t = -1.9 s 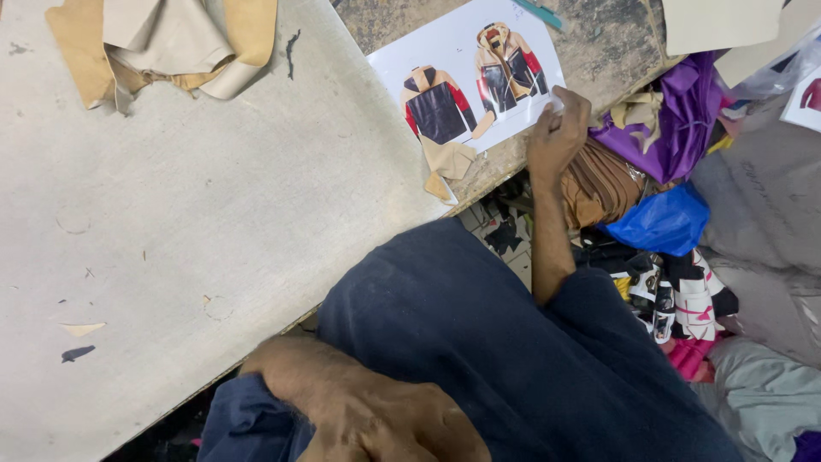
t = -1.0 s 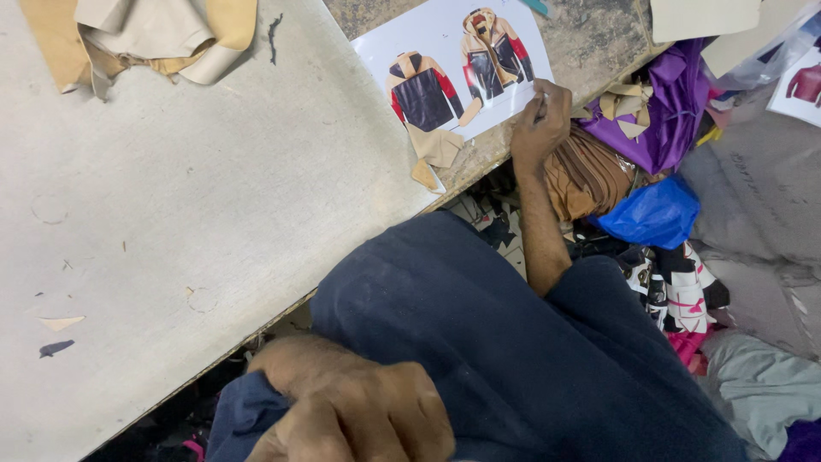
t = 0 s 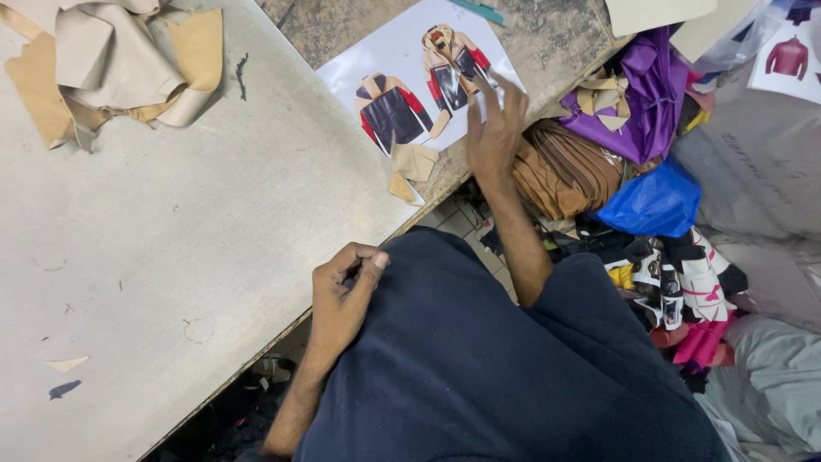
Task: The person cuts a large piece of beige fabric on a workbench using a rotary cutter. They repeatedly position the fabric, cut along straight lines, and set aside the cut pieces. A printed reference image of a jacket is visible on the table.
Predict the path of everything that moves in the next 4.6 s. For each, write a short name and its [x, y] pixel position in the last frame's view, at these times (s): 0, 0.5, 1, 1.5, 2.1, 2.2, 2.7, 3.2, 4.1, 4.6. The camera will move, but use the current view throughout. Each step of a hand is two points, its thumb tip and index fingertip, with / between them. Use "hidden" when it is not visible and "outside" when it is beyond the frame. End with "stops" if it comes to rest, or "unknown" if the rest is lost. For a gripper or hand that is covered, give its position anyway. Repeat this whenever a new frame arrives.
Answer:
large beige leather piece: [115, 67] [115, 67] [115, 67] [115, 67] [115, 67] [115, 67] [115, 67] [115, 67] [115, 67] [105, 4]
small beige leather scrap: [410, 168] [394, 169] [399, 174] hidden hidden hidden hidden hidden hidden hidden
left hand: [382, 258]/[387, 264] [388, 256]/[392, 261] [385, 279]/[389, 282] [292, 312]/[297, 309] [69, 358]/[67, 353] [97, 343]/[94, 340] outside outside [78, 306]/[45, 284] outside
right hand: [473, 105]/[478, 81] [384, 174]/[377, 159] [399, 191]/[391, 187] [464, 195]/[466, 179] [295, 266]/[283, 268] [266, 262]/[253, 257] [164, 327]/[129, 324] [137, 332]/[104, 275] [160, 296]/[131, 281] outside

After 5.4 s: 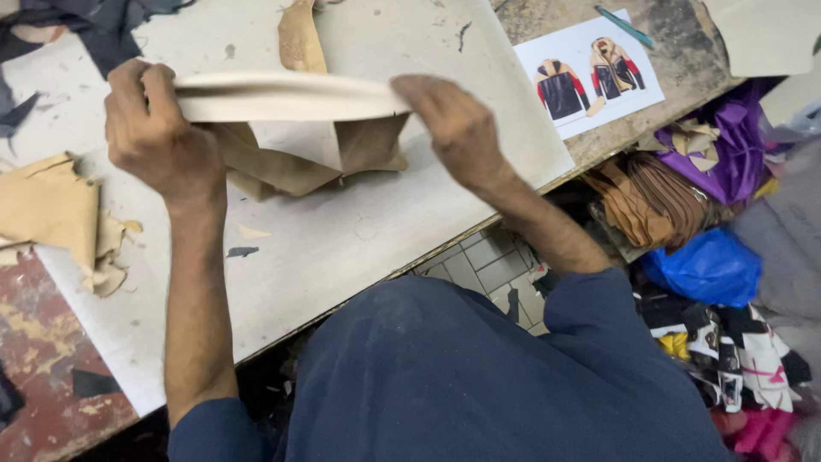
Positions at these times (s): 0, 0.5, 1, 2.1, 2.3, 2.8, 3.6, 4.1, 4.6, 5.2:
teal cutting knife: [625, 27] [625, 27] [625, 27] [625, 27] [625, 27] [614, 21] [637, 52] [639, 47] [649, 50] [665, 14]
large beige leather piece: [289, 115] [313, 62] [336, 11] [411, 164] [401, 169] [417, 165] [409, 169] [411, 170] stops

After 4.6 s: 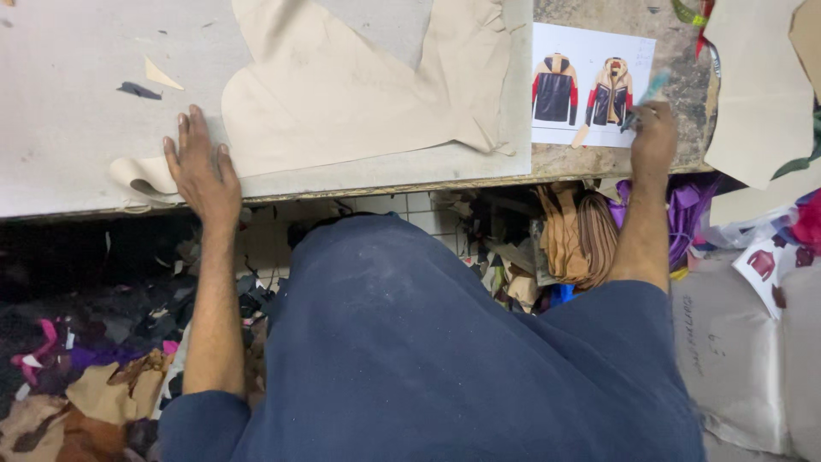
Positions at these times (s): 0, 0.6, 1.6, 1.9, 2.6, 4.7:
teal cutting knife: [647, 99] [664, 75] [157, 194] [160, 225] [86, 153] hidden
long narrow beige leather strip: hidden hidden [210, 173] [213, 168] [142, 144] hidden
left hand: [225, 149]/[195, 111] [211, 154]/[185, 111] [231, 152]/[252, 113] [204, 187]/[166, 145] [79, 150]/[59, 141] [347, 158]/[332, 109]
right hand: [644, 119]/[635, 110] [651, 76]/[650, 71] [262, 188]/[260, 172] [294, 209]/[295, 193] [205, 133]/[214, 106] [507, 21]/outside

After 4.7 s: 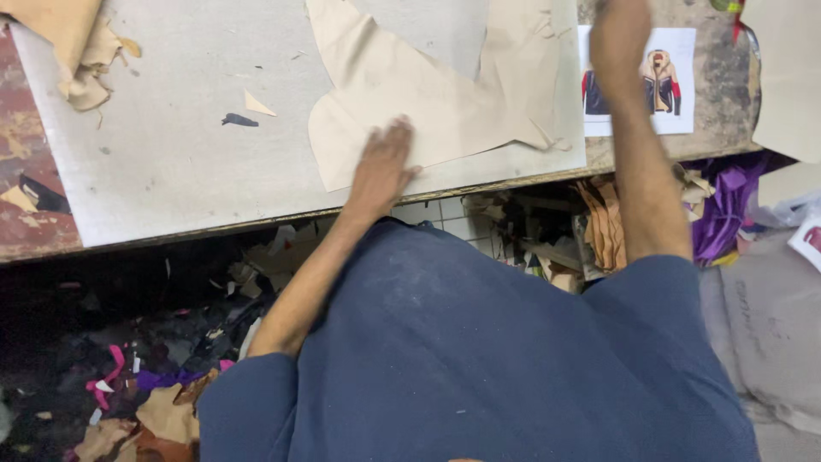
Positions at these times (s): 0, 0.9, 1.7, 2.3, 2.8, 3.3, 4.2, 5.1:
teal cutting knife: hidden [376, 82] [487, 73] [435, 133] [387, 189] [320, 139] [375, 135] [412, 102]
large beige leather piece: [430, 103] [440, 109] [440, 109] [466, 108] [458, 109] stops
left hand: [415, 166]/[401, 122] [333, 121]/[339, 74] [314, 127]/[337, 79] [430, 84]/[425, 80] [330, 79]/[335, 64] unknown
right hand: [561, 27]/[552, 9] [325, 101]/[324, 96] [463, 77]/[452, 74] [442, 111]/[442, 103] [390, 193]/[394, 182] [323, 153]/[326, 145] [336, 155]/[329, 150] [399, 119]/[385, 81]

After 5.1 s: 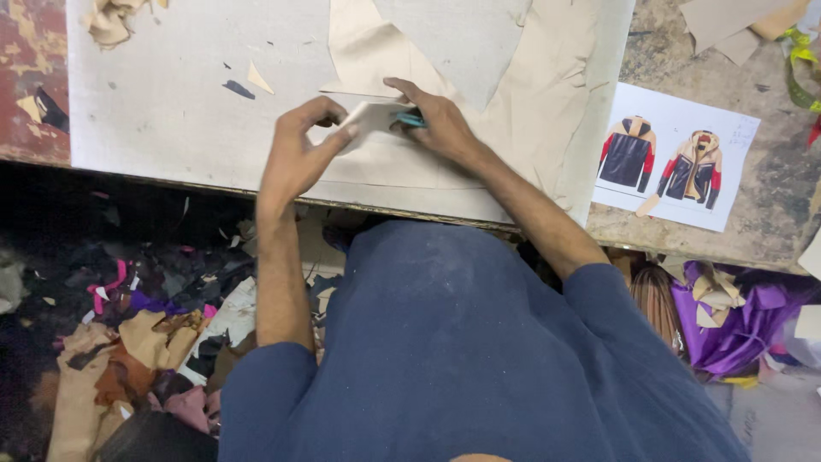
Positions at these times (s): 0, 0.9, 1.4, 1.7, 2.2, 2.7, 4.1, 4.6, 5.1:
teal cutting knife: [410, 119] [632, 58] [407, 82] [347, 42] [392, 88] [486, 99] [444, 64] [637, 18] [539, 215]
large beige leather piece: [494, 128] [478, 128] [476, 118] [444, 100] [410, 68] outside outside outside [457, 50]
wide beige leather strip: [369, 121] [630, 15] [615, 8] [615, 8] [615, 8] [615, 8] [615, 8] hidden hidden
short beige leather panel: hidden hidden hidden hidden hidden [383, 61] [368, 27] hidden hidden
pointed beige leather offcut: hidden hidden hidden hidden [316, 43] [316, 43] [316, 43] [337, 77] [365, 217]
curved beige leather offcut: hidden outside outside outside outside outside outside [363, 54] [340, 218]
left hand: [340, 130]/[333, 128] outside outside outside outside outside outside [345, 86]/[347, 64] [371, 203]/[397, 202]
right hand: [393, 133]/[388, 92] [606, 75]/[633, 47] [387, 72]/[380, 54] [320, 26]/[323, 17] [376, 77]/[366, 58] [450, 112]/[440, 106] [403, 47]/[415, 34] [590, 43]/[625, 24] [532, 205]/[536, 199]

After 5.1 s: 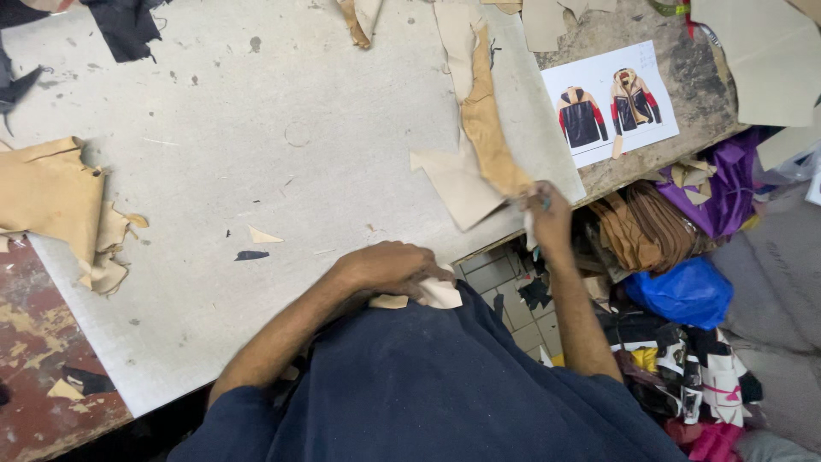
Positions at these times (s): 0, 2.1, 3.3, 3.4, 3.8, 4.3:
teal cutting knife: [544, 199] [507, 122] [502, 220] [513, 219] [493, 246] [435, 209]
large beige leather piece: [477, 135] [383, 105] [390, 176] [395, 174] [385, 175] [380, 174]
pointed beige leather offcut: [434, 290] hidden [188, 226] stops
curved beige leather offcut: [390, 300] hidden [135, 267] stops
left hand: [419, 274]/[437, 260] [90, 166]/[77, 157] [449, 189]/[422, 139] [467, 245]/[453, 187] [428, 181]/[436, 144] [429, 140]/[415, 123]
right hand: [533, 194]/[533, 187] [481, 96]/[487, 98] [481, 219]/[492, 202] [501, 218]/[502, 206] [487, 247]/[477, 257] [429, 217]/[440, 181]

